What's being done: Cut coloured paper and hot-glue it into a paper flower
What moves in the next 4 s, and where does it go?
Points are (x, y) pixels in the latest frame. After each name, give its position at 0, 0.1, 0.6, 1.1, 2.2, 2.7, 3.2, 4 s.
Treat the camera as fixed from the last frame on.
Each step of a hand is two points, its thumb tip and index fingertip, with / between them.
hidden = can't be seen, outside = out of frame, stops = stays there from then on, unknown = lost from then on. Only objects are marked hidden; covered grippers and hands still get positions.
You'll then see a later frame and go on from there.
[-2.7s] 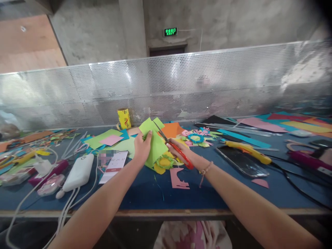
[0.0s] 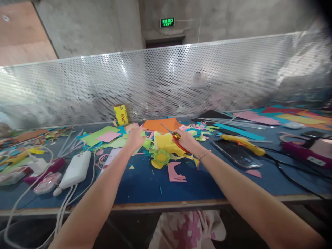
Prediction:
large light green paper sheet: (142, 143) (125, 140) stops
small blue paper scrap: hidden hidden hidden (156, 133) (161, 154) stops
left hand: (144, 138)/(145, 132) (147, 146)/(154, 141) (148, 137)/(152, 135) (154, 134)/(152, 130) (151, 128)/(150, 129) (151, 128)/(151, 130) (153, 129)/(153, 131) (154, 131)/(153, 132)

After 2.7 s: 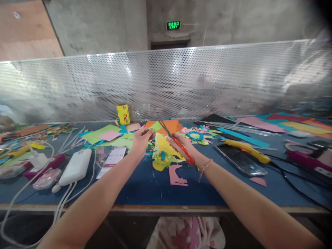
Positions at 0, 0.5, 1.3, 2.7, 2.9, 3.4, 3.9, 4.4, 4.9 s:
red-handled scissors: (176, 142) (175, 141) hidden (172, 144) (175, 142) (185, 146) (182, 152) stops
small light green paper piece: (156, 127) (157, 129) (159, 130) (158, 128) (155, 131) (159, 137) (162, 149) hidden hidden
small blue paper scrap: (163, 156) (163, 156) (163, 156) (163, 156) (163, 156) (163, 156) (163, 156) (163, 156) (169, 145)
left hand: (154, 129)/(154, 131) (156, 130)/(155, 132) (157, 132)/(156, 134) (157, 132)/(155, 132) (159, 135)/(156, 135) (161, 141)/(160, 142) (165, 151)/(166, 152) (162, 154)/(164, 157) (155, 148)/(155, 151)

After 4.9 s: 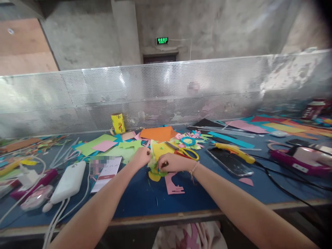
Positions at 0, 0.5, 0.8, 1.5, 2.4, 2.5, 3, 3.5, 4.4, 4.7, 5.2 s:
small blue paper scrap: (162, 153) (166, 145) (165, 149) (163, 159) stops
left hand: (150, 156)/(150, 159) (150, 154)/(150, 156) (160, 151)/(160, 151) (155, 145)/(157, 145) (161, 146)/(160, 146) (161, 146)/(160, 145) (160, 146)/(159, 144) (161, 147)/(160, 145) (162, 151)/(156, 144) (161, 153)/(157, 146) (159, 152)/(158, 148)
right hand: (162, 170)/(160, 173) (166, 148)/(167, 149) (162, 147)/(161, 148) (163, 147)/(157, 147) (160, 146)/(159, 146) (161, 146)/(160, 147) (160, 147)/(161, 147) (160, 147)/(162, 148) (161, 148)/(161, 150) (162, 146)/(162, 152) (162, 149)/(160, 149)

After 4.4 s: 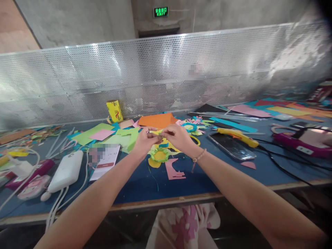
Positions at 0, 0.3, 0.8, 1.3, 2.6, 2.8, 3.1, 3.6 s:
small light green paper piece: (158, 132) (158, 133) (157, 131) (160, 133) (159, 132) (158, 133) (151, 130) (147, 127)
left hand: (163, 138)/(156, 131) (161, 140)/(157, 132) (159, 139)/(158, 134) (161, 136)/(160, 134) (159, 135)/(157, 133) (158, 136)/(155, 133) (153, 133)/(151, 130) (149, 128)/(147, 128)
right hand: (161, 134)/(162, 137) (162, 132)/(162, 138) (162, 135)/(160, 136) (160, 134)/(162, 133) (163, 134)/(160, 132) (166, 134)/(162, 132) (184, 143)/(182, 137) unknown

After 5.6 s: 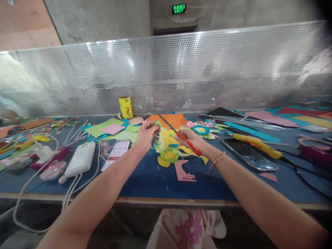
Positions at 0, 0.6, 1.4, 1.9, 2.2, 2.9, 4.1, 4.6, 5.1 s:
red-handled scissors: hidden (181, 138) (181, 139) (189, 141) (196, 142) stops
small light green paper piece: (158, 124) (158, 125) (158, 125) (158, 127) (164, 129) (171, 132) stops
left hand: (160, 125)/(158, 123) (160, 124)/(155, 122) (159, 123)/(152, 121) (160, 127)/(159, 123) (164, 133)/(162, 125) (168, 133)/(167, 131) (163, 135)/(165, 130) (170, 136)/(169, 133) (172, 133)/(169, 133)

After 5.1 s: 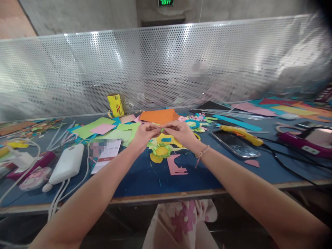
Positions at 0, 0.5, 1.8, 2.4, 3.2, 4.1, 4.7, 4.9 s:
small light green paper piece: (162, 129) (162, 129) (155, 126) stops
left hand: (163, 129)/(160, 129) (163, 130)/(160, 129) (158, 128)/(153, 126) (157, 127)/(154, 125) (159, 129)/(156, 126) stops

